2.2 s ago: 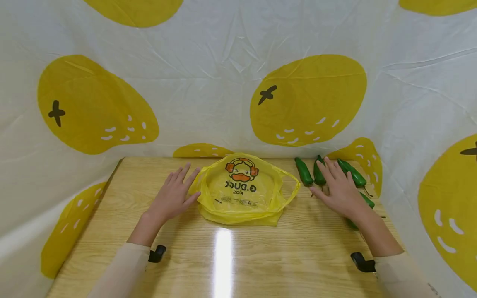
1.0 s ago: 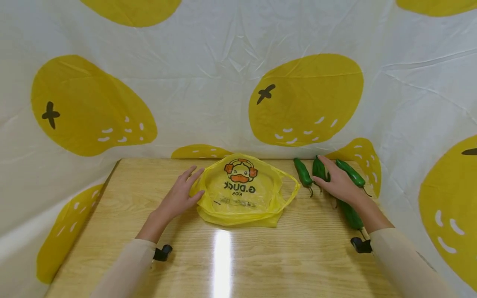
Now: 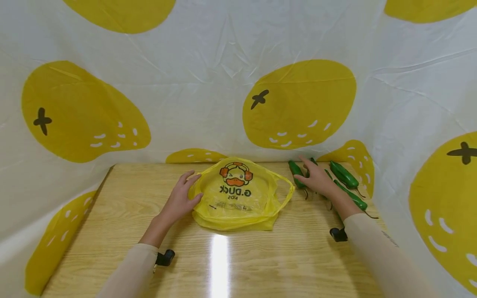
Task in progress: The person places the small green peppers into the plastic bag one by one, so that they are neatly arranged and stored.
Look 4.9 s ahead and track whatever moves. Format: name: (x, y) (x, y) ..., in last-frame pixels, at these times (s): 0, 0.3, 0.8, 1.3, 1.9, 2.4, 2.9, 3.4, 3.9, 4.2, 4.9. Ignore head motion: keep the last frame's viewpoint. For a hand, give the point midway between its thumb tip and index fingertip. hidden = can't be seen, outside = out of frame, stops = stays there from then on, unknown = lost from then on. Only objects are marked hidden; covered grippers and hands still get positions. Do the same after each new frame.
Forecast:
green pepper: (297, 174) (297, 174) (295, 172) (294, 172) (293, 173) (293, 172) (294, 172) (298, 168) (303, 169) (305, 166) (311, 163)
right hand: (303, 166) (300, 167) (298, 169) (297, 171) (298, 173) (298, 174) (299, 173) (304, 168) (309, 170) (310, 166) (317, 162)

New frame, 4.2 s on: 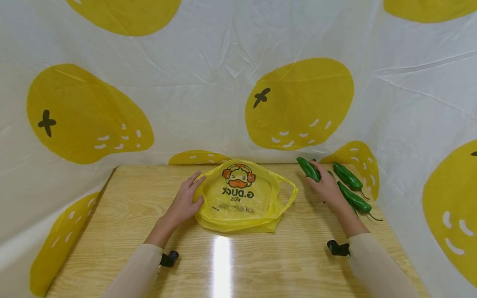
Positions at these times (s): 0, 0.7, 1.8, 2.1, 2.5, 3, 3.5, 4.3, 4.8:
green pepper: (309, 169) (315, 166) (289, 165) (280, 165) (266, 170) (252, 176) (242, 181) (230, 184) (223, 187)
right hand: (314, 168) (321, 164) (296, 163) (285, 164) (271, 168) (259, 174) (248, 179) (234, 184) (228, 189)

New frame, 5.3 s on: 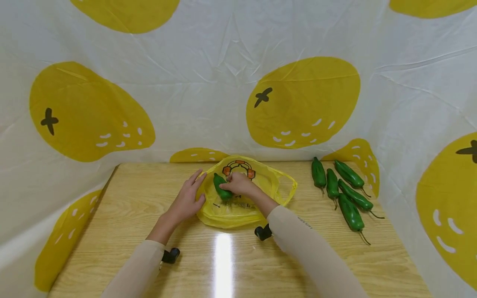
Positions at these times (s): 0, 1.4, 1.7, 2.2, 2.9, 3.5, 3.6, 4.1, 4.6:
right hand: (227, 184) (226, 187) (226, 187) (231, 184) (241, 180) (268, 175) (274, 174) (307, 170) (323, 164)

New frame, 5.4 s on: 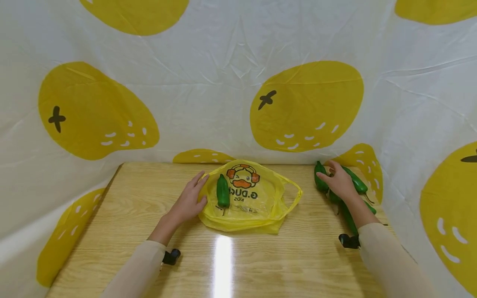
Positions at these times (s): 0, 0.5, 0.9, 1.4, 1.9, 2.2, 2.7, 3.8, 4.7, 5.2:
green pepper: (320, 177) (320, 177) (320, 178) (319, 179) (316, 179) (313, 180) (311, 179) (313, 180) (317, 183) (318, 180)
right hand: (329, 166) (326, 169) (324, 170) (325, 173) (323, 175) (320, 176) (319, 177) (321, 177) (322, 175) (322, 168)

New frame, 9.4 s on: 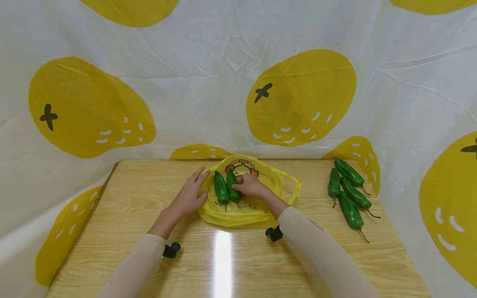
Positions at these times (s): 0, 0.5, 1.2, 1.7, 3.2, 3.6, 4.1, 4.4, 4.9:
right hand: (243, 187) (237, 189) (241, 183) (240, 184) (245, 174) (255, 171) (281, 167) (301, 165) (335, 165)

